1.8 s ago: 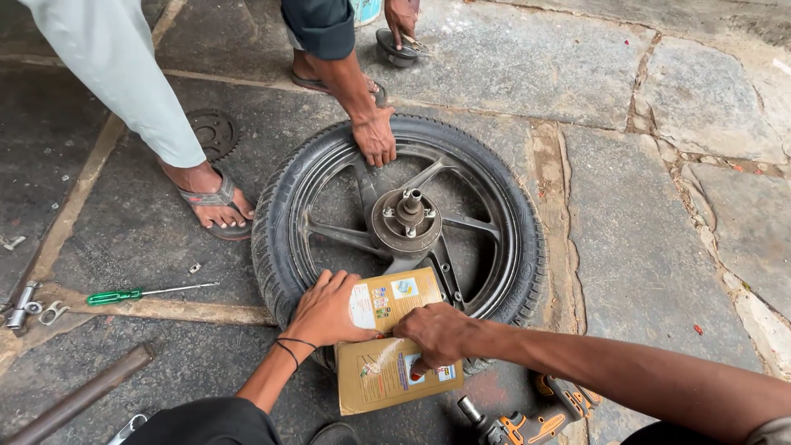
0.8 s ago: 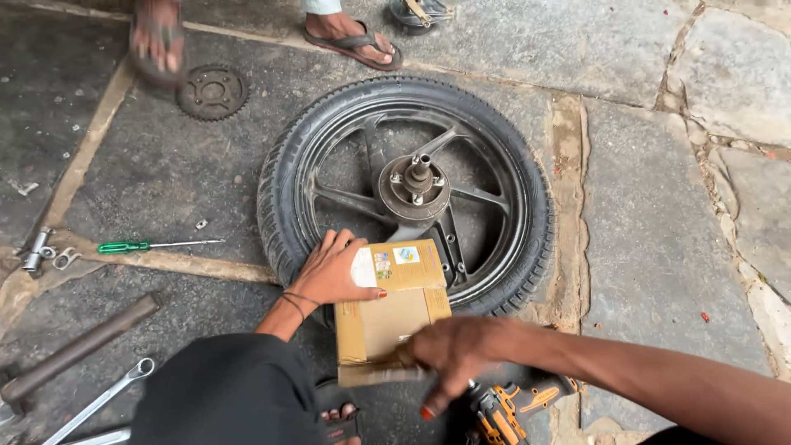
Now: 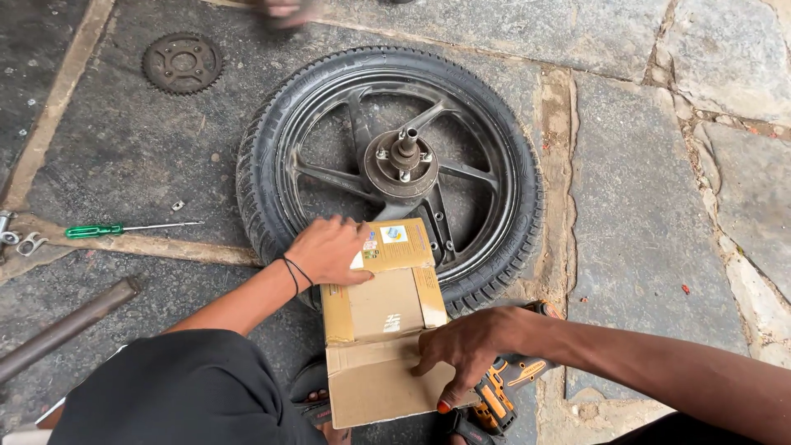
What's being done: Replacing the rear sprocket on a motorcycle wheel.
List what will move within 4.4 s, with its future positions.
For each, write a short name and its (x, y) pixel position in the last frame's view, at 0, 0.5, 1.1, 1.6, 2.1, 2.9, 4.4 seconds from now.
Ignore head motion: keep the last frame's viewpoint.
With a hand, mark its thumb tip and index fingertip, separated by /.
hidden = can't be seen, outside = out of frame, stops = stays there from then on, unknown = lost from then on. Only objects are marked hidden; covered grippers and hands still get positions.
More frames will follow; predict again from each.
gold outer cardboard box with labels: (381, 303) (389, 290) (384, 278) (374, 271) (374, 264) (401, 210) (395, 221)
left hand: (366, 274)/(358, 230) (376, 269)/(355, 230) (359, 276)/(335, 233) (316, 275)/(373, 274) (347, 273)/(371, 275) (382, 248)/(385, 226) (378, 264)/(382, 261)
right hand: (448, 415)/(417, 378) (416, 362)/(415, 337) (441, 302)/(420, 274) (436, 327)/(408, 279) (435, 290)/(435, 242) (421, 256)/(416, 247) (425, 284)/(415, 243)

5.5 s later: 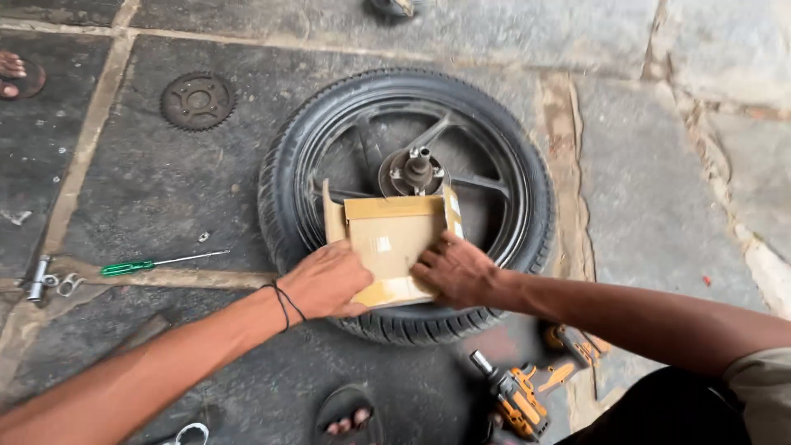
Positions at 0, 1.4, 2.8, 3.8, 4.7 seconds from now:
gold outer cardboard box with labels: (391, 251) (399, 255) (392, 253) (404, 271) (404, 271)
plain brown inner cardboard box: (391, 251) (402, 249) (436, 265) (437, 274) (438, 272)
left hand: (361, 301)/(353, 283) (353, 186)/(334, 197) (349, 223)/(350, 210) (411, 291)/(395, 238) (414, 296)/(389, 240)
right hand: (431, 300)/(420, 267) (438, 305)/(458, 283) (464, 296)/(450, 290) (469, 345)/(428, 273) (470, 323)/(446, 250)

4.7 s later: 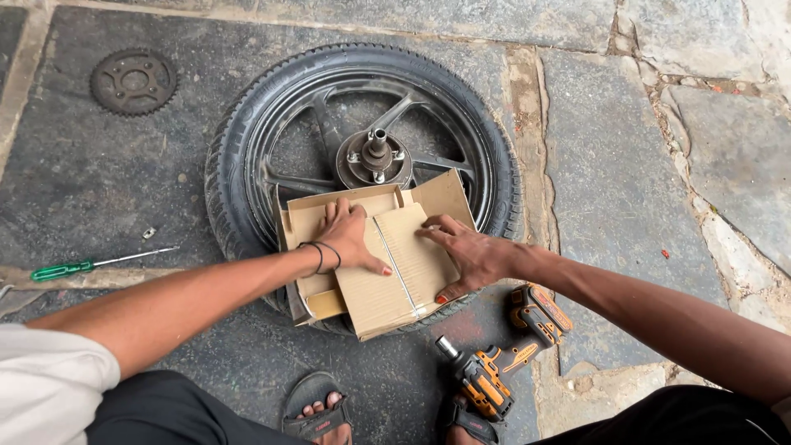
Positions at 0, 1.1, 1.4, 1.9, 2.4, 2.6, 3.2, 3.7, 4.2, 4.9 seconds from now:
plain brown inner cardboard box: (395, 269) (391, 233) (390, 218) (373, 214) (420, 227) (418, 229) (380, 214) (355, 219) (347, 226) (343, 221)
green-handled screwdriver: (99, 263) (99, 263) (99, 263) (99, 263) (99, 263) (96, 284) (156, 262) (240, 236) (418, 181) (469, 200)
left hand: (387, 280)/(359, 222) (393, 244)/(386, 197) (376, 232)/(367, 194) (376, 222)/(360, 187) (416, 238)/(410, 201) (413, 246)/(412, 207) (381, 227)/(372, 193) (349, 209)/(354, 186) (339, 205)/(350, 191) (319, 215)/(366, 183)
right hand: (444, 306)/(417, 230) (429, 243)/(424, 207) (431, 222)/(442, 186) (354, 337)/(326, 327) (152, 294)/(136, 264) (124, 308)/(119, 284) (179, 295)/(174, 278) (202, 365)/(193, 349) (471, 241)/(468, 254) (420, 210)/(396, 197)

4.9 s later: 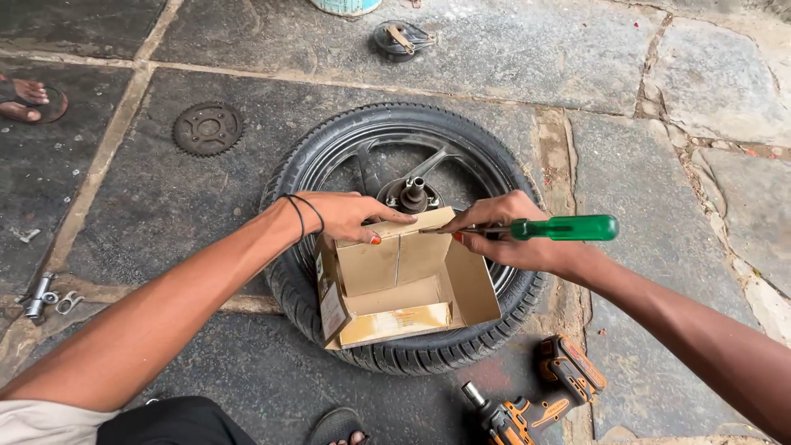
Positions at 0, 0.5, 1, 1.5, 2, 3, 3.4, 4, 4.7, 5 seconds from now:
green-handled screwdriver: (517, 229) (494, 277) (486, 286) (502, 210) (492, 253) (462, 307) (455, 262) (443, 280) (392, 319) (394, 332)
left hand: (375, 244)/(417, 218) (378, 236)/(415, 221) (372, 236)/(412, 220) (381, 245)/(415, 224) (383, 243)/(416, 221) (379, 243)/(413, 220) (377, 246)/(414, 219) (379, 220)/(400, 195) (378, 212)/(396, 191) (378, 213)/(391, 191)
right hand: (469, 241)/(447, 229) (463, 264)/(438, 252) (461, 267)/(433, 253) (447, 233)/(434, 227) (446, 257)/(426, 244) (442, 272)/(413, 257) (424, 261)/(418, 254) (421, 245)/(405, 227) (401, 275)/(394, 258) (397, 290)/(393, 275)

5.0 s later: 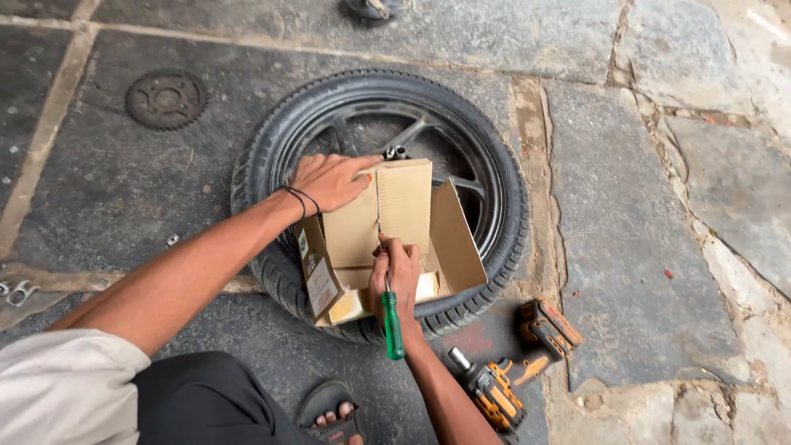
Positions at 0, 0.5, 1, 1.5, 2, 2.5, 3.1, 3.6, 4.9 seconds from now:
green-handled screwdriver: (388, 292) (383, 329) (408, 299) (405, 211) (390, 230) (405, 201) (417, 205) (510, 190) (415, 380)
left hand: (362, 178)/(375, 157) (371, 186)/(364, 167) (373, 200)/(352, 169) (372, 206)/(354, 173) (381, 216)/(353, 167) (385, 211)/(357, 167) (372, 198)/(363, 166) (354, 206)/(333, 172) (355, 208)/(328, 179)
right hand: (385, 254)/(380, 241) (379, 291)/(378, 279) (400, 272)/(398, 268) (376, 227)/(415, 198) (379, 229)/(404, 197) (384, 219)/(407, 164) (410, 203)/(416, 173) (506, 189)/(512, 176) (393, 209)/(409, 217)

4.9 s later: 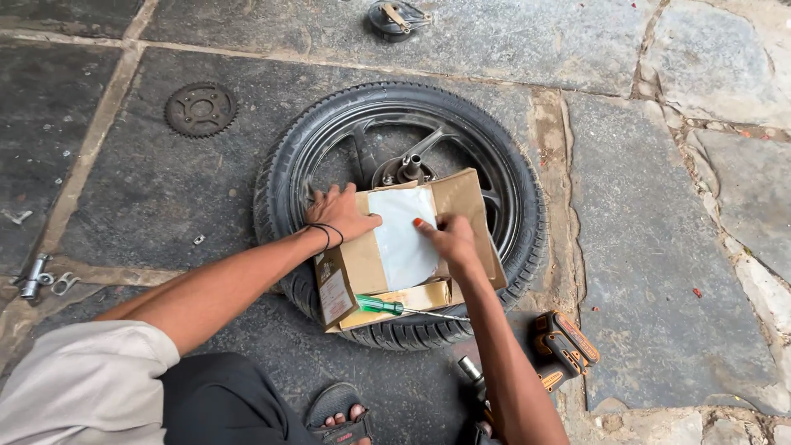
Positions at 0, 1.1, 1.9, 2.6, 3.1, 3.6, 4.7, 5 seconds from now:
plain brown inner cardboard box: (405, 237) (398, 246) (204, 320) outside outside hidden outside hidden
white plastic-wrapped sprocket packet: (404, 235) (540, 197) (521, 216) (507, 200) (495, 187) (435, 187) (353, 154) (348, 197)
left hand: (378, 223)/(352, 194) (364, 238)/(351, 227) (207, 362)/(209, 349) outside outside (418, 166)/(384, 151) (302, 96)/(287, 147) (343, 137)/(308, 164)
right hand: (415, 224)/(431, 232) (612, 218)/(602, 227) (521, 169)/(518, 175) unknown

